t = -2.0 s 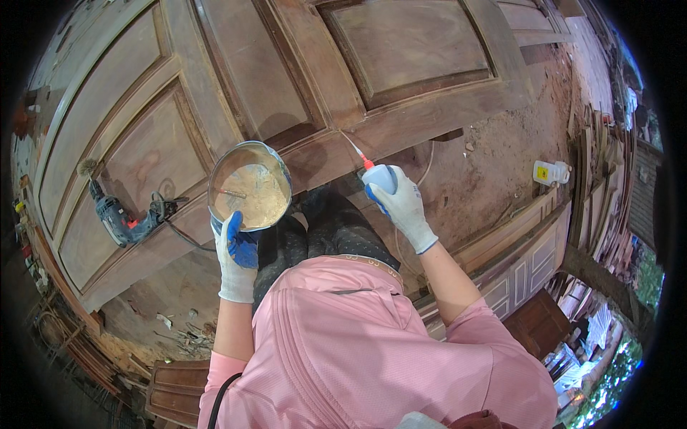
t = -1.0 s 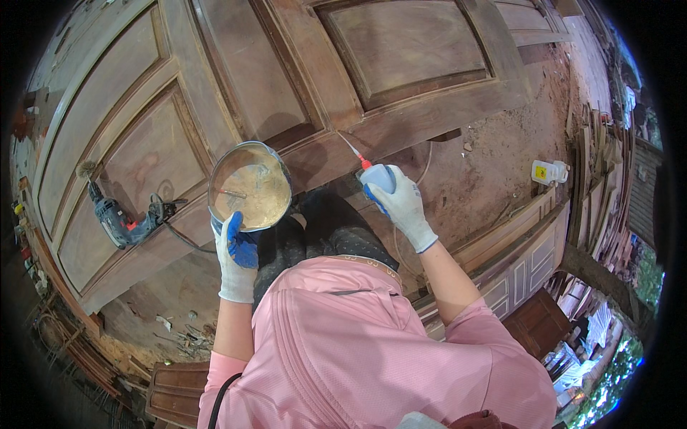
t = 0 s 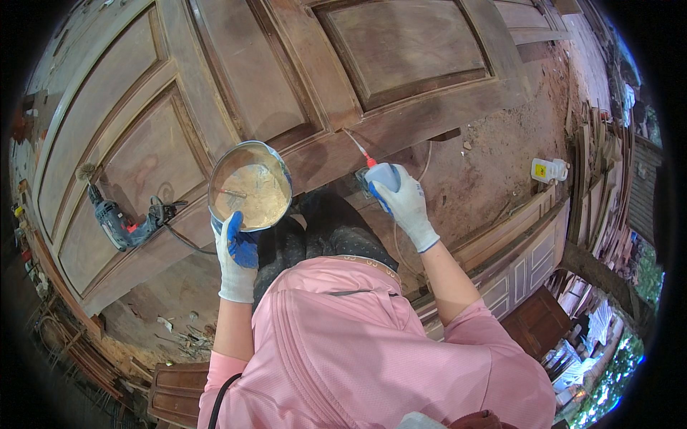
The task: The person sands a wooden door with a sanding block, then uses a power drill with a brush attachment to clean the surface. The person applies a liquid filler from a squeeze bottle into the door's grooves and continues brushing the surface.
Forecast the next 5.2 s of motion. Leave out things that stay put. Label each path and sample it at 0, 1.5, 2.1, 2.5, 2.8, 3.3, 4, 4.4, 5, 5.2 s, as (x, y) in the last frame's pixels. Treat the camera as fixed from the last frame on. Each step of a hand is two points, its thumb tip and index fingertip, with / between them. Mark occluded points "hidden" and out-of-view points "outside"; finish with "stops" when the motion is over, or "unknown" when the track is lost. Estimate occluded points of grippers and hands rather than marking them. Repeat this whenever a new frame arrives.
metal bowl of tan filler powder: (249, 187) (195, 204) (178, 215) (170, 213) (166, 217) (148, 227) (144, 229) (202, 226) (290, 241) (328, 253)
squeeze bottle with red nozzle: (381, 178) (374, 127) (387, 130) (370, 125) (377, 120) (266, 166) (272, 175) (244, 233) (313, 245) (347, 256)
left hand: (237, 214)/(222, 195) (188, 234)/(186, 214) (170, 243)/(171, 223) (162, 242)/(163, 222) (158, 245)/(159, 225) (145, 255)/(143, 237) (140, 257)/(133, 237) (182, 250)/(172, 221) (266, 262)/(263, 226) (297, 266)/(284, 226)
right hand: (372, 183)/(386, 170) (358, 141)/(383, 113) (364, 140)/(389, 114) (358, 138)/(385, 110) (357, 133)/(384, 106) (257, 187)/(266, 152) (258, 192)/(271, 157) (225, 256)/(240, 222) (304, 272)/(312, 258) (337, 277)/(341, 266)

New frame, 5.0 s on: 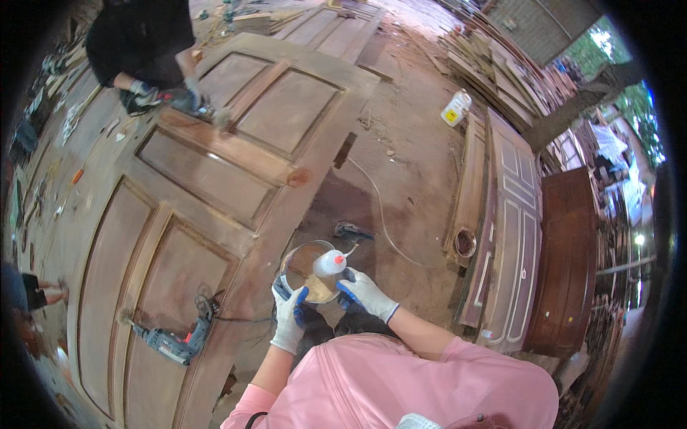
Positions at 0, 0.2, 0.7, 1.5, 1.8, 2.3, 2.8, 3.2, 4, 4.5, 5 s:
metal bowl of tan filler powder: (312, 272) (347, 269) (397, 280) (405, 282) stops
squeeze bottle with red nozzle: (330, 264) (363, 262) (409, 281) stops
power drill with brush attachment: (170, 344) (170, 344) (170, 344) (170, 344) (170, 344) (170, 344) (184, 341) (196, 361) (250, 376) (211, 362) (215, 326)
left hand: (303, 289)/(286, 273) (330, 284)/(303, 272) (339, 367)/(311, 367) (341, 369)/(314, 364) (343, 361)/(324, 363) (218, 352)/(213, 353) (157, 328)/(158, 333) (168, 359)/(169, 357) (209, 376)/(230, 354) (173, 358)/(194, 338) (180, 329)/(206, 310)
right hand: (337, 282)/(336, 274) (368, 280)/(365, 273) (405, 287)/(404, 284) (396, 300)/(392, 301) (393, 297)/(394, 298) (320, 257)/(313, 251) (258, 340)/(246, 330) (236, 350)/(211, 343) (295, 369)/(277, 362) (251, 354)/(235, 346) (262, 205)/(257, 181)

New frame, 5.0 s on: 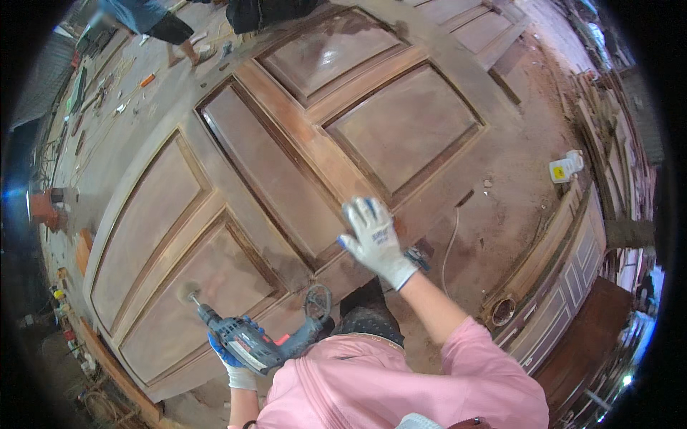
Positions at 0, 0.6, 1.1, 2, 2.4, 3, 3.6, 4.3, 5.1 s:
metal bowl of tan filler powder: (436, 317) (436, 317) (436, 317) (436, 317) (436, 317) (436, 317) (436, 317) (480, 304) hidden
squeeze bottle with red nozzle: (440, 320) (440, 320) (440, 320) (440, 320) (440, 320) (440, 320) (440, 320) (488, 307) hidden
power drill with brush attachment: (244, 342) (274, 335) (267, 331) (269, 336) (264, 332) (235, 316) (233, 305) (231, 292) (247, 308)
left hand: (207, 331)/(239, 318) (228, 328)/(261, 309) (226, 326)/(257, 308) (227, 334)/(255, 311) (224, 329)/(263, 309) (204, 306)/(228, 293) (247, 302)/(250, 295) (257, 301)/(258, 288) (216, 291)/(229, 291)
right hand: (342, 239)/(347, 206) (324, 165)/(322, 137) (316, 158)/(317, 133) (309, 143)/(309, 121) (348, 264)/(327, 249) (372, 330)/(371, 321) (425, 330)/(422, 331) (470, 315)/(468, 313) (562, 289)/(556, 288)

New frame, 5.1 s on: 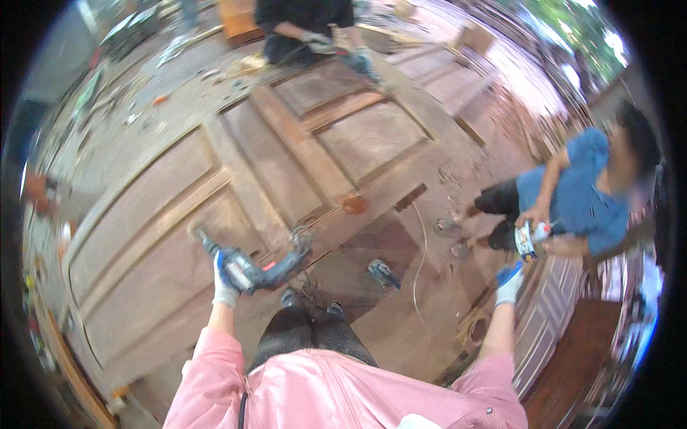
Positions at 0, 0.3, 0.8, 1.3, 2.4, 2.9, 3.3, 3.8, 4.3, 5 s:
power drill with brush attachment: (243, 271) (275, 316) (264, 318) (215, 310) (170, 312) (154, 306) (202, 296) (253, 240) (246, 250) (243, 250)
left hand: (220, 250)/(231, 253) (242, 300)/(261, 290) (222, 315)/(246, 289) (185, 296)/(209, 287) (149, 293)/(166, 290) (128, 296)/(144, 281) (185, 271)/(201, 271) (252, 210)/(257, 214) (238, 224)/(247, 227) (235, 226)/(245, 228)
right hand: (517, 261)/(511, 263) (357, 291)/(358, 271) (313, 295)/(299, 293) (247, 335)/(256, 312) (197, 323)/(184, 308) (187, 322)/(189, 291) (236, 295)/(235, 287) (276, 239)/(273, 243) (269, 242)/(267, 239) (266, 238)/(265, 232)

